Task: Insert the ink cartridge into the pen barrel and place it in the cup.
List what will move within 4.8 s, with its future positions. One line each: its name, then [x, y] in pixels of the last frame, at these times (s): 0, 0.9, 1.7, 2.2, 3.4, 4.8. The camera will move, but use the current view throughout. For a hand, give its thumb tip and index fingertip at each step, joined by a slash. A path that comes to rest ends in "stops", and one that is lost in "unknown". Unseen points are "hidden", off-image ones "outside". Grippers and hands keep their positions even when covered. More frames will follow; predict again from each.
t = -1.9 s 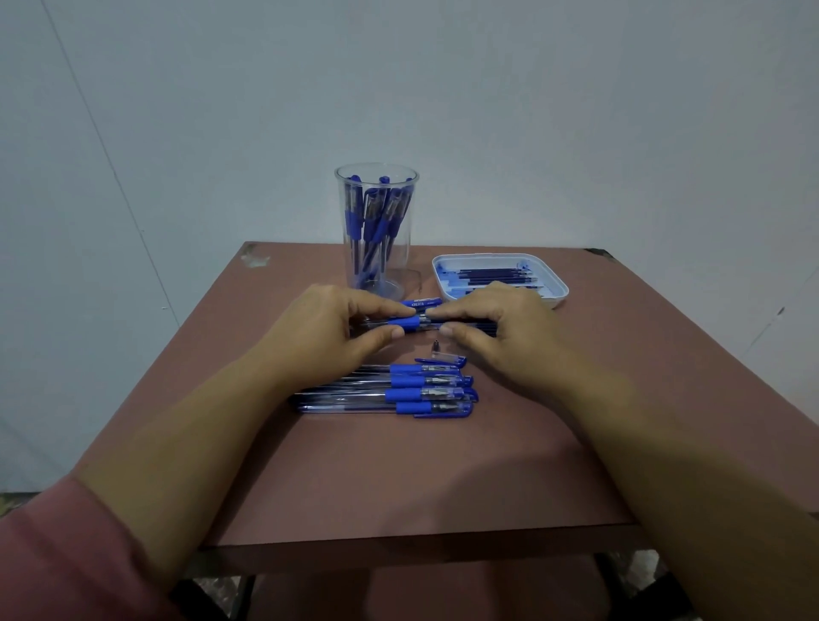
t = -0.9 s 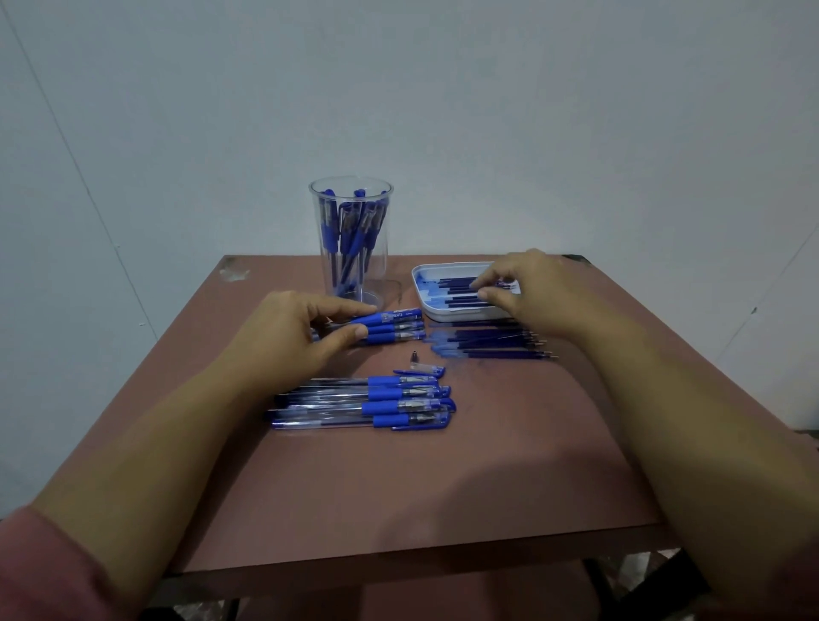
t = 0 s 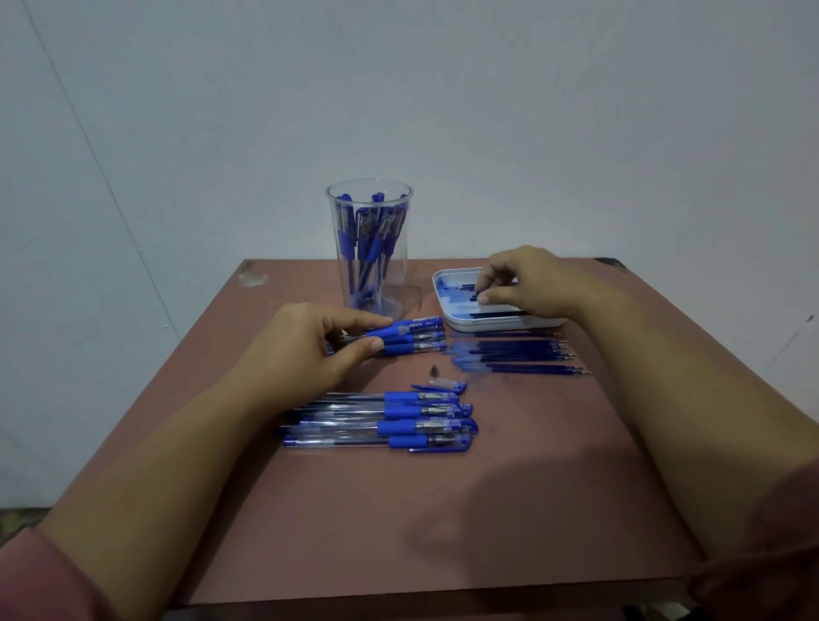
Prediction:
blue ink cartridge: [496, 298] [467, 336] [456, 338] [417, 339] hidden hidden
small metal pen tip: [434, 371] [434, 371] [434, 371] [434, 371] [442, 329] [417, 341]
right hand: [478, 301]/[478, 296] [448, 342]/[441, 332] [442, 343]/[436, 336] [441, 343]/[420, 327] [445, 333]/[436, 325] [421, 345]/[416, 330]

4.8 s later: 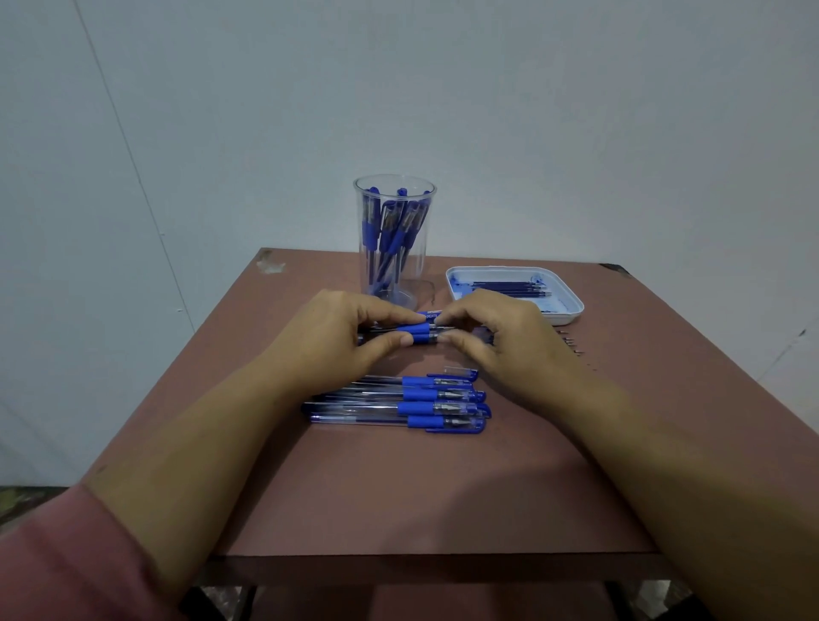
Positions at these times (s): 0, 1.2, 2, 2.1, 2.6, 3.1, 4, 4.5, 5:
clear pen with blue grip: [381, 330] [379, 324] [382, 326] [387, 330] [393, 324] [468, 267] [399, 234] [403, 250] hidden
clear pen cap with blue clip: [456, 374] [456, 374] [460, 327] [457, 330] [448, 319] [529, 244] [412, 183] hidden hidden
left hand: [408, 337]/[426, 312] [404, 331]/[419, 304] [404, 335]/[420, 309] [406, 338]/[422, 312] [412, 331]/[429, 303] [400, 396]/[385, 333] [402, 396]/[395, 348] [402, 397]/[395, 348] [406, 397]/[396, 355]
right hand: [440, 333]/[435, 319] [452, 336]/[438, 314] [463, 333]/[462, 325] [458, 334]/[453, 326] [448, 321]/[442, 315] [517, 244]/[513, 233] [409, 193]/[410, 171] [431, 303]/[423, 280] [431, 330]/[427, 325]

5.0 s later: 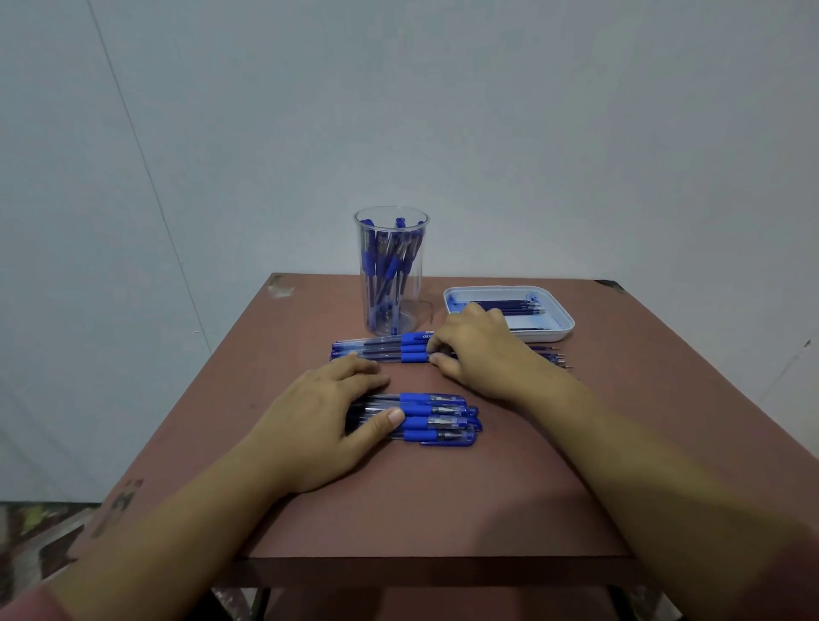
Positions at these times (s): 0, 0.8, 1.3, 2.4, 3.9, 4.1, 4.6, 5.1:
clear pen with blue grip: [393, 357] [397, 353] [394, 356] [378, 357] [380, 351] [380, 351] [379, 350] [374, 343]
clear pen cap with blue clip: [441, 355] [444, 351] [441, 352] [434, 382] stops
left hand: [400, 412]/[394, 373] [417, 361]/[430, 343] [414, 360]/[433, 348] [401, 367]/[412, 342] [406, 359]/[419, 331] [407, 360]/[420, 332] [405, 358]/[418, 331] [394, 350]/[404, 325]
right hand: [427, 348]/[424, 344] [439, 352]/[436, 346] [441, 350]/[438, 347] [433, 376]/[425, 368] [429, 342]/[423, 348] [424, 350]/[422, 341] [428, 342]/[422, 347] [441, 356]/[422, 355]

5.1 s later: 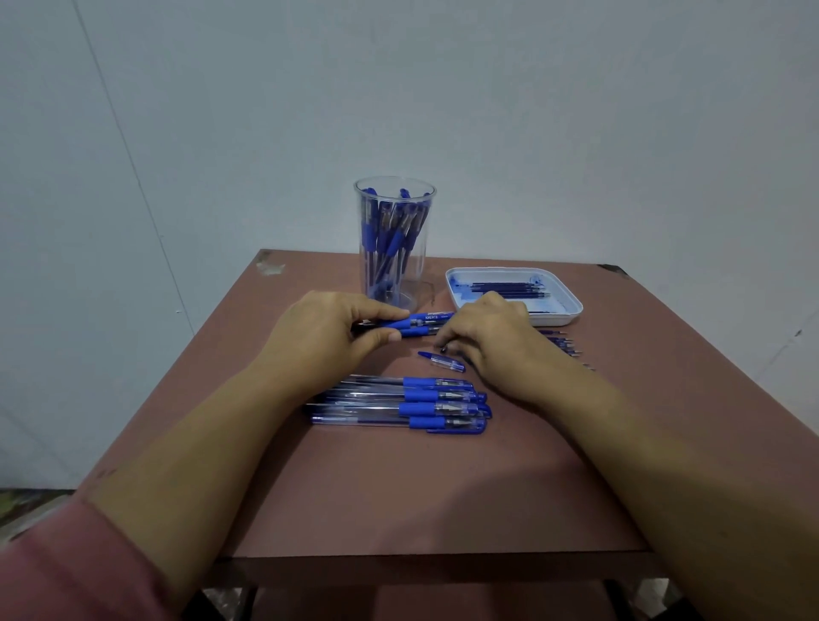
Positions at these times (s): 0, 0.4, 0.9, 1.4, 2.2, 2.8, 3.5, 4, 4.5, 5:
clear pen with blue grip: [376, 324] [381, 328] [380, 331] [382, 334] [369, 321] [366, 318] [365, 314] [362, 313] [359, 311] [369, 329]
blue ink cartridge: hidden [392, 328] [419, 330] [469, 333] [517, 333] [517, 335] [517, 335] hidden hidden hidden
blue ink cartridge: hidden hidden hidden hidden hidden [506, 302] [503, 300] [478, 311] [462, 320] [455, 326]
left hand: [397, 332]/[407, 305] [404, 336]/[416, 309] [408, 342]/[422, 314] [410, 346]/[422, 319] [391, 331]/[400, 303] [391, 328]/[401, 301] [395, 321]/[404, 295] [388, 320]/[396, 293] [388, 320]/[398, 291] [393, 339]/[408, 317]
right hand: [446, 339]/[425, 338] [437, 323]/[425, 310] [448, 336]/[437, 324] [452, 339]/[443, 322] [509, 327]/[497, 324] [498, 311]/[492, 301] [492, 301]/[493, 300] [472, 318]/[476, 317] [462, 327]/[465, 328] [472, 325]/[471, 326]

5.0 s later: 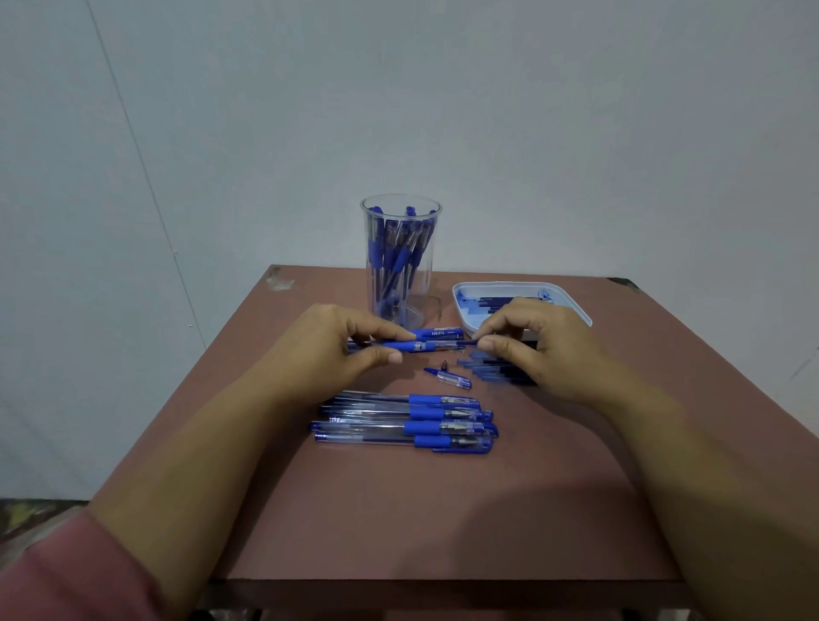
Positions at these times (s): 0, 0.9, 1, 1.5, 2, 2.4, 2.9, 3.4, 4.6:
blue ink cartridge: [461, 343] [429, 345] [408, 346] hidden hidden hidden hidden hidden hidden
small metal pen tip: [444, 366] [444, 366] [444, 366] [444, 366] [443, 364] [444, 340] [431, 340] stops
right hand: [478, 342]/[477, 343] [456, 352]/[445, 344] [448, 356]/[429, 329] [451, 349]/[446, 336] [442, 363]/[428, 354] [450, 342]/[439, 333] [427, 351]/[421, 320] [434, 343]/[429, 334] [434, 345]/[434, 338]

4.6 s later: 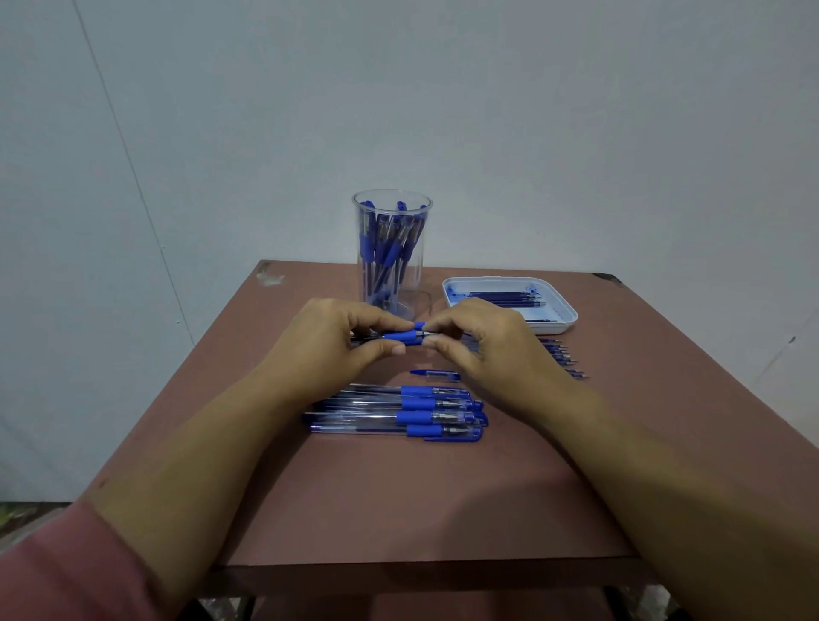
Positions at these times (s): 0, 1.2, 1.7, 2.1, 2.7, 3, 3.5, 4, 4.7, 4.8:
clear pen with blue grip: [377, 337] [367, 332] [380, 339] [394, 332] [468, 225] [445, 177] [391, 251] [397, 262] hidden hidden
clear pen cap with blue clip: [436, 374] [454, 340] [433, 337] [442, 324] [527, 206] [496, 147] [400, 203] hidden hidden hidden
left hand: [404, 346]/[419, 321] [390, 343]/[401, 317] [400, 351]/[412, 324] [415, 336]/[421, 297] [412, 436]/[386, 355] [412, 432]/[388, 353] [409, 431]/[386, 353] [409, 430]/[386, 354] [413, 433]/[387, 355] [416, 432]/[389, 359]
right hand: [426, 337]/[425, 330] [442, 347]/[440, 337] [429, 342]/[422, 330] [437, 322]/[431, 313] [524, 208]/[517, 191] [486, 154]/[501, 132] [402, 222]/[397, 192] [438, 336]/[423, 318] [426, 327]/[417, 314] [427, 321]/[416, 315]

